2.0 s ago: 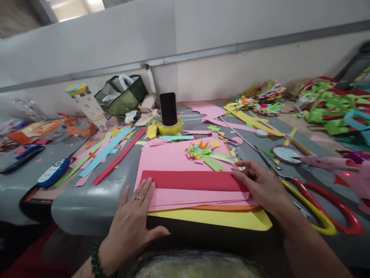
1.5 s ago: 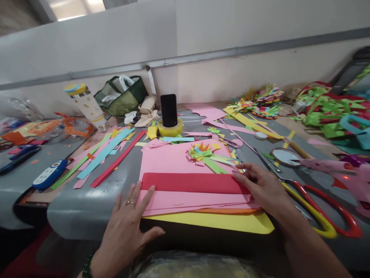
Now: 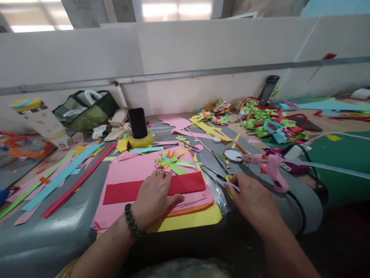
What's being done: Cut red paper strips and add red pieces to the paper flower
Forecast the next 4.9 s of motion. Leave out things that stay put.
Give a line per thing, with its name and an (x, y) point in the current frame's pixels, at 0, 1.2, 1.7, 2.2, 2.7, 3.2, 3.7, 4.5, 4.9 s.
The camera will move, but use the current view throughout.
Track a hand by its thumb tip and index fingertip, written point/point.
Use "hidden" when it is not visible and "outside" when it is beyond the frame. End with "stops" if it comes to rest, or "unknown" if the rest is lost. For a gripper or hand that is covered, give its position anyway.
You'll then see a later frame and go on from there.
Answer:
folded red paper strip: (155, 188) (144, 190) (142, 191) (142, 191) (144, 193) (144, 193) (154, 194) hidden hidden
craft knife with black handle: (223, 180) (222, 206) (220, 211) (219, 213) (218, 209) (208, 211) (213, 210) (197, 214) (178, 217)
left hand: (182, 195)/(172, 174) (177, 201)/(182, 180) (178, 199)/(182, 182) (178, 197)/(182, 180) (180, 195)/(183, 179) (186, 193)/(184, 177) (191, 191)/(190, 176) unknown
right hand: (229, 184)/(233, 186) (223, 208)/(222, 208) (221, 211)/(220, 213) (221, 213)/(219, 214) (219, 210)/(216, 212) (209, 209)/(205, 213) (211, 209)/(206, 211) (203, 213)/(196, 215) (185, 219)/(177, 222)

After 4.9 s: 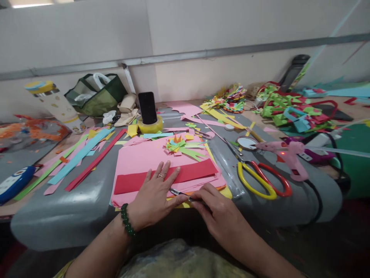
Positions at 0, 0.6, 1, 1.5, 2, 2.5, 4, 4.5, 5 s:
folded red paper strip: hidden (178, 173) (176, 174) (177, 173) (174, 174) (177, 174) (164, 174) stops
craft knife with black handle: (191, 198) (202, 195) (193, 198) (164, 202) (194, 197) (223, 167) (224, 157) stops
right hand: (198, 200)/(189, 202) (207, 195)/(200, 196) (198, 199)/(192, 200) (167, 201)/(162, 204) (209, 198)/(206, 197) (212, 170)/(210, 165) (184, 171)/(188, 167) (184, 170)/(190, 170) (185, 165)/(189, 168)

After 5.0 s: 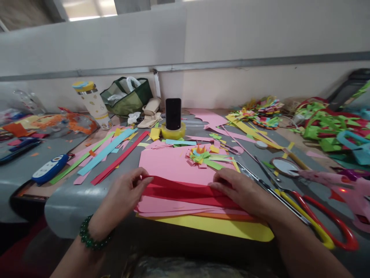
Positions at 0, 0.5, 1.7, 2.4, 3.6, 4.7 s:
folded red paper strip: (185, 188) (190, 188) (181, 177) (186, 178) (187, 176) (190, 183)
left hand: (153, 176)/(149, 184) (154, 177)/(150, 178) (163, 178)/(157, 156) (159, 164)/(158, 165) (148, 173)/(142, 175) (154, 173)/(149, 179)
right hand: (212, 183)/(214, 186) (205, 210)/(199, 170) (202, 183)/(202, 188) (208, 185)/(212, 191) (235, 173)/(237, 177) (225, 182)/(231, 189)

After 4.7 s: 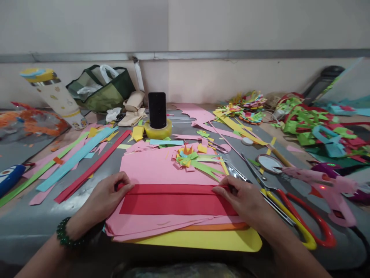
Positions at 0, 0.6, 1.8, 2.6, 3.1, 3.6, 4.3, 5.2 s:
folded red paper strip: (176, 189) (175, 190) (175, 189) (177, 188) (182, 188) (185, 189) (204, 190) (178, 188)
left hand: (135, 182)/(129, 188) (133, 183)/(142, 176) (132, 182)/(144, 178) (131, 192)/(155, 190) (152, 217)/(170, 192) (173, 232)/(185, 193) (215, 249)/(215, 193) (184, 270)/(176, 191)
right hand: (214, 186)/(219, 192) (215, 184)/(216, 180) (215, 182)/(217, 186) (214, 181)/(215, 177) (215, 182)/(215, 178) (215, 184)/(214, 176) (216, 184)/(216, 174) (238, 202)/(219, 199)

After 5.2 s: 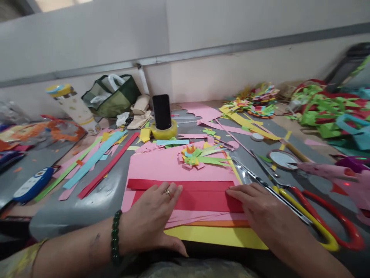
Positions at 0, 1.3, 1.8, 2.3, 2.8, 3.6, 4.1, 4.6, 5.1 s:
folded red paper strip: (184, 185) (179, 187) (180, 187) (177, 188) (173, 191) (169, 205) (180, 194) (167, 196) (165, 198)
craft knife with black handle: (258, 180) (258, 180) (258, 180) (264, 185) (264, 183) (270, 207) (264, 213) (259, 218) (256, 219)
left hand: (191, 262)/(182, 189) (150, 234)/(147, 193) (140, 234)/(144, 194) (196, 196)/(192, 179) (192, 193)/(201, 187) (184, 202)/(202, 192) (199, 207)/(202, 198) (193, 199)/(198, 203) (195, 202)/(205, 191)
right hand: (246, 199)/(226, 196) (233, 206)/(216, 194) (282, 192)/(279, 189) (276, 194)/(279, 196) (277, 190)/(276, 192) (283, 217)/(268, 202) (277, 222)/(266, 212) (279, 229)/(265, 216) (268, 226)/(256, 214)

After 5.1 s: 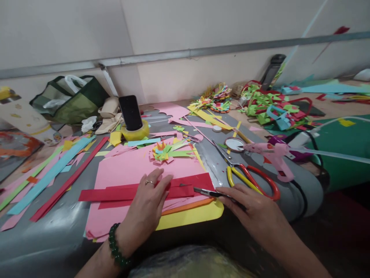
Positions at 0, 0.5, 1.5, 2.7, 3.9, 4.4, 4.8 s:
folded red paper strip: (136, 194) (134, 196) (134, 196) (139, 195) hidden (145, 192) (146, 192)
craft knife with black handle: (215, 194) (220, 200) (203, 201) (202, 202) (195, 199) (191, 195) (188, 198)
left hand: (166, 191)/(174, 180) (174, 194)/(182, 180) (176, 192)/(181, 179) (183, 230)/(168, 183) unknown
right hand: (222, 197)/(215, 190) (224, 200)/(220, 198) (209, 201)/(207, 204) (205, 200)/(203, 202) (197, 197)/(196, 200) (195, 194)/(195, 196) (195, 196)/(193, 199)

